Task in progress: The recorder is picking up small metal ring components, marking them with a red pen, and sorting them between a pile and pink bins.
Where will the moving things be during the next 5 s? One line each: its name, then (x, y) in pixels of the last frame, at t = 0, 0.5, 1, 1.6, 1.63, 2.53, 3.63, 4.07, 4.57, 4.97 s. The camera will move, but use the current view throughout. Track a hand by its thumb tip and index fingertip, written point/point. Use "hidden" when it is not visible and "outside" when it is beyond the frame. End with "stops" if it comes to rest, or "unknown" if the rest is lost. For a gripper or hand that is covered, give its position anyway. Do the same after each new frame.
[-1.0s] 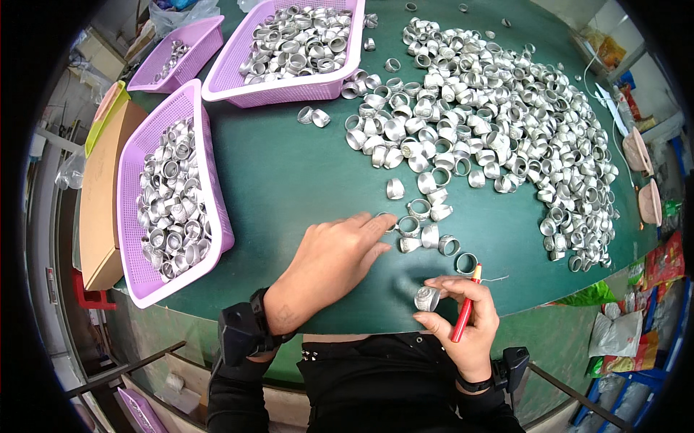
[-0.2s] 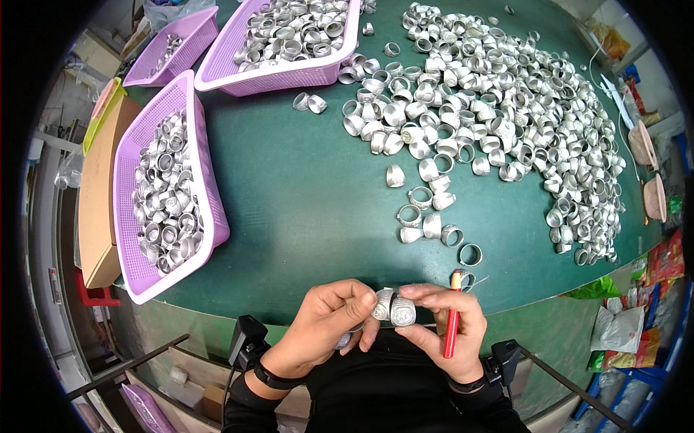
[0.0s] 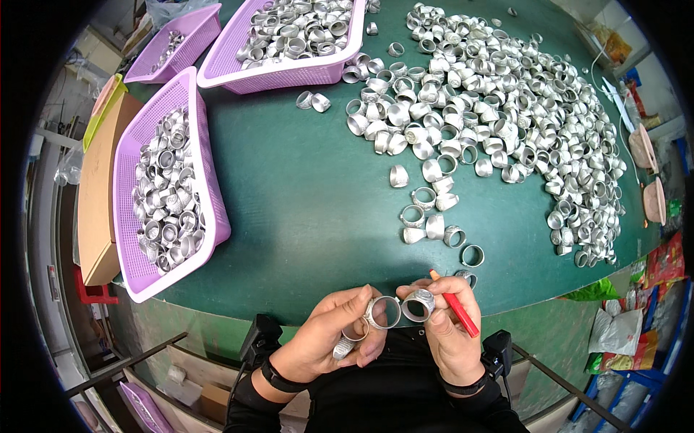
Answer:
red pen: (455, 305) (452, 320) (443, 335) (525, 301) (520, 296) (462, 250) (495, 320) (475, 319) (468, 321) (472, 333)
silver metal ring: (418, 305) (406, 313) (387, 329) hidden hidden hidden hidden hidden hidden hidden
silver metal ring: (383, 313) (377, 310) (374, 330) hidden hidden hidden hidden hidden hidden hidden
small handful of silver rings: (348, 338) (347, 318) (355, 347) hidden hidden hidden hidden hidden hidden hidden
cluster of silver rings: (382, 132) (382, 132) (382, 132) (382, 132) (382, 132) (355, 203) (349, 209) stops
silver metal ring: hidden hidden hidden hidden hidden hidden (390, 312) (397, 316) (392, 315) (385, 336)
silver metal ring: (435, 226) (435, 226) (435, 226) (435, 226) (435, 226) (435, 226) (460, 310) (433, 322) (425, 312) (392, 332)
left hand: (357, 283)/(380, 316) (390, 328)/(382, 290) (370, 302)/(398, 310) (344, 1)/outside (379, 40)/(357, 18) (369, 246)/(365, 237) (388, 328)/(389, 295) (384, 333)/(392, 292) (396, 326)/(395, 290) (391, 328)/(412, 313)
right hand: (428, 318)/(428, 287) (393, 330)/(421, 302) (380, 361)/(414, 322) (505, 294)/(505, 283) (499, 287)/(502, 274) (429, 255)/(443, 234) (441, 327)/(480, 314) (425, 349)/(457, 310) (415, 330)/(445, 306) (409, 353)/(446, 325)

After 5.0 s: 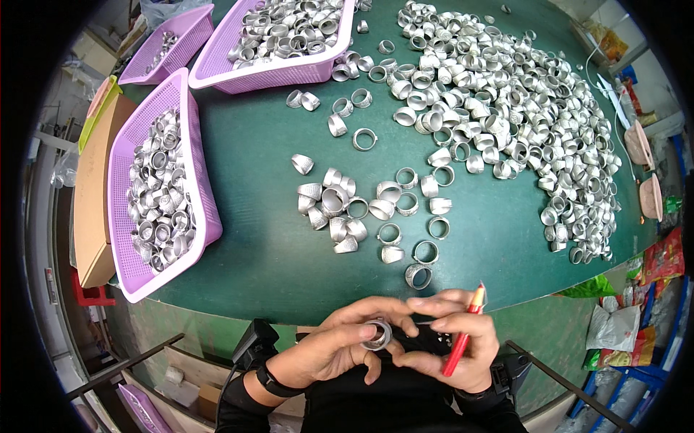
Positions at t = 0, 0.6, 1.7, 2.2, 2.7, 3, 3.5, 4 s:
red pen: (463, 332) (448, 294) (468, 302) (459, 318) (494, 330) (498, 311) (446, 264) (532, 289)
silver metal ring: (374, 334) hidden (346, 317) (357, 325) (370, 345) hidden hidden hidden
silver metal ring: (381, 331) hidden (361, 308) (364, 315) hidden hidden hidden hidden
silver metal ring: (391, 254) (390, 276) (387, 304) (388, 313) (380, 322) hidden hidden hidden
silver metal ring: (419, 276) (419, 274) (429, 304) (418, 312) (401, 330) hidden hidden hidden
silver metal ring: (388, 234) (388, 234) (388, 234) (388, 234) (388, 234) (388, 234) (388, 242) (375, 279)
silver metal ring: (425, 252) (425, 252) (425, 252) (425, 252) (425, 252) (425, 252) (427, 249) (421, 267)
left hand: (380, 327)/(402, 312) (373, 296)/(382, 281) (382, 315)/(390, 291) (396, 324)/(389, 297) (389, 321)/(407, 309) outside/(283, 4) (383, 262)/(383, 250) (368, 305)/(362, 276)
right hand: (399, 352)/(435, 324) (417, 297)/(434, 287) (445, 317)/(456, 294) (405, 329)/(434, 309) (431, 352)/(471, 323) (455, 316)/(477, 305) (426, 267)/(436, 261) (522, 278)/(509, 268)

